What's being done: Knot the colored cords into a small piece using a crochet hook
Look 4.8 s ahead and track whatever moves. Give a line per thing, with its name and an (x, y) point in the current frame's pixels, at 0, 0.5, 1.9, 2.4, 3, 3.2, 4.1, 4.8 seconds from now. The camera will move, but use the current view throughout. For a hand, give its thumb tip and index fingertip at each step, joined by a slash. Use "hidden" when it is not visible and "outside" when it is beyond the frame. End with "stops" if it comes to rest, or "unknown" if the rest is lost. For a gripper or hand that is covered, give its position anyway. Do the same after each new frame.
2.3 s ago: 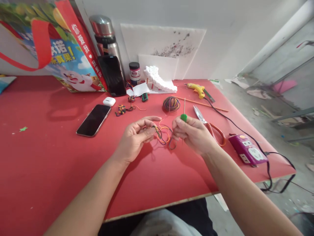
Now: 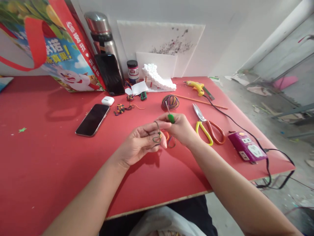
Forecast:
green-handled crochet hook: (171, 119) (180, 117) (183, 122) (177, 126) (170, 132) (167, 130) (172, 130) (167, 133)
multicolored cord with small knotted piece: (159, 136) (161, 134) (149, 122) (150, 122) (149, 124) (151, 126) (155, 130) (149, 132)
left hand: (164, 135)/(169, 126) (165, 136)/(165, 138) (154, 121)/(154, 120) (155, 123)/(155, 119) (153, 123)/(152, 110) (157, 125)/(156, 110) (154, 119)/(154, 112) (152, 119)/(150, 110)
right hand: (155, 123)/(156, 126) (161, 120)/(166, 126) (170, 114)/(169, 120) (161, 122)/(161, 123) (156, 127)/(154, 124) (155, 127)/(154, 121) (154, 125)/(158, 125) (150, 131)/(154, 129)

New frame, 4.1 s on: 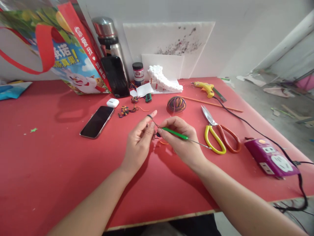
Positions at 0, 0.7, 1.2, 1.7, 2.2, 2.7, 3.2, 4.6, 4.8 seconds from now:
green-handled crochet hook: (177, 134) (171, 138) (173, 139) (190, 128) (188, 130) (188, 130) (192, 128) (178, 133) (180, 132)
multicolored cord with small knotted piece: (158, 134) (152, 136) (153, 135) (168, 126) (166, 129) (165, 128) (168, 126) (159, 128) (159, 127)
left hand: (157, 122)/(158, 115) (155, 122)/(153, 112) (148, 120)/(144, 111) (135, 111)/(132, 120) (161, 128)/(157, 123) (162, 130)/(167, 128) (152, 122)/(153, 125) (163, 127)/(159, 117) (164, 129)/(162, 118)
right hand: (157, 129)/(161, 129) (153, 135)/(157, 132) (157, 138)/(158, 136) (175, 127)/(174, 123) (169, 131)/(171, 126) (168, 129)/(170, 126) (173, 126)/(175, 122) (161, 129)/(164, 127) (162, 128)/(166, 127)

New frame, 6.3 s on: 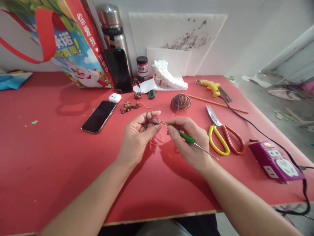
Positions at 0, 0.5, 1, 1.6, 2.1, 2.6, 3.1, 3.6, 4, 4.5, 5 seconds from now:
green-handled crochet hook: (185, 136) (181, 136) (181, 137) (179, 135) (188, 132) (190, 135) (193, 133) (192, 129) (195, 126) (199, 125) (200, 126)
multicolored cord with small knotted piece: (156, 125) (154, 125) (154, 125) (152, 124) (157, 127) (161, 127) (164, 127) (164, 127) (164, 129) (165, 133) (164, 132)
left hand: (164, 125)/(159, 112) (162, 124)/(156, 112) (164, 126)/(156, 110) (161, 124)/(155, 112) (167, 130)/(162, 115) (167, 129)/(165, 113) (167, 128)/(165, 114) (167, 128)/(164, 114) (166, 131)/(167, 116) (165, 133)/(169, 121) (164, 132)/(167, 120)
right hand: (169, 128)/(167, 127) (166, 131)/(164, 126) (167, 129)/(164, 127) (165, 133)/(159, 127) (166, 129)/(166, 123) (169, 128)/(164, 125) (171, 127)/(167, 125) (173, 123)/(175, 126) (177, 122)/(179, 129) (182, 125)/(185, 130) (182, 124)/(186, 131)

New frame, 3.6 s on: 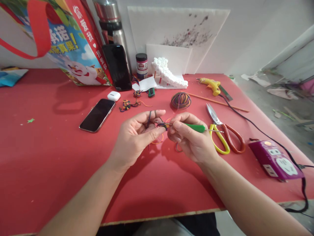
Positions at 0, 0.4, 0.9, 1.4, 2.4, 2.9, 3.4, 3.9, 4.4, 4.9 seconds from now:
green-handled crochet hook: (193, 128) (196, 125) (200, 124) (201, 124) (202, 124) (199, 125) (198, 125) (195, 126) (199, 134) (203, 143)
multicolored cord with small knotted piece: (164, 126) (165, 128) (165, 132) (164, 131) (167, 133) (164, 129) (163, 127) (161, 123) (163, 125) (166, 128)
left hand: (167, 127)/(165, 112) (166, 130)/(167, 115) (165, 132)/(169, 120) (165, 131)/(167, 119) (168, 131)/(171, 120) (165, 128)/(167, 116) (173, 131)/(169, 118) (169, 126)/(169, 121) (167, 126)/(165, 143) (170, 127)/(174, 138)
right hand: (174, 122)/(176, 125) (178, 120)/(180, 128) (183, 124)/(185, 129) (183, 123)/(187, 130) (182, 124)/(187, 129) (182, 119)/(186, 127) (180, 120)/(182, 127) (180, 119)/(180, 125) (175, 126)/(167, 119) (173, 127)/(165, 125)

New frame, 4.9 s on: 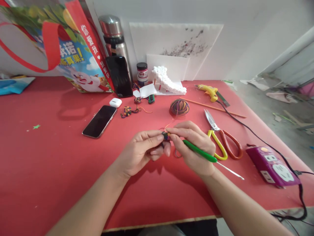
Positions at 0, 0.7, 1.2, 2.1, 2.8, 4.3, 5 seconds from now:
green-handled crochet hook: (199, 151) (192, 149) (186, 149) (180, 151) (190, 141) (188, 138) (187, 138)
multicolored cord with small knotted piece: (165, 136) (160, 132) (158, 131) (158, 130) (157, 127) (153, 124) (153, 125)
left hand: (169, 135)/(172, 145) (164, 133)/(160, 135) (164, 135)/(160, 136) (159, 128)/(160, 134) (156, 126)/(158, 130) (154, 126)/(152, 128) (155, 127)/(150, 130)
right hand: (171, 134)/(164, 133) (168, 134)/(160, 131) (165, 131)/(160, 128) (165, 140)/(159, 124) (168, 135)/(160, 132) (169, 131)/(158, 126) (169, 131)/(157, 127)

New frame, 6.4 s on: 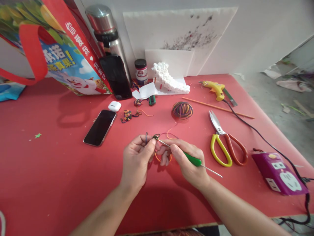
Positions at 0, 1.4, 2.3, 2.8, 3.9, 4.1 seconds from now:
green-handled crochet hook: (191, 158) (185, 168) (185, 158) (203, 152) (199, 157) (205, 158)
multicolored cord with small knotted piece: (156, 138) (156, 140) (159, 138) (171, 133) (161, 154) (166, 154)
left hand: (159, 139)/(154, 145) (154, 142)/(154, 147) (161, 139)/(155, 141) (131, 122)/(133, 127) (162, 157)/(156, 156) (167, 158)/(159, 159)
right hand: (171, 146)/(160, 143) (166, 151)/(156, 144) (165, 145)/(160, 139) (182, 137)/(170, 133) (177, 149)/(164, 151) (180, 149)/(167, 150)

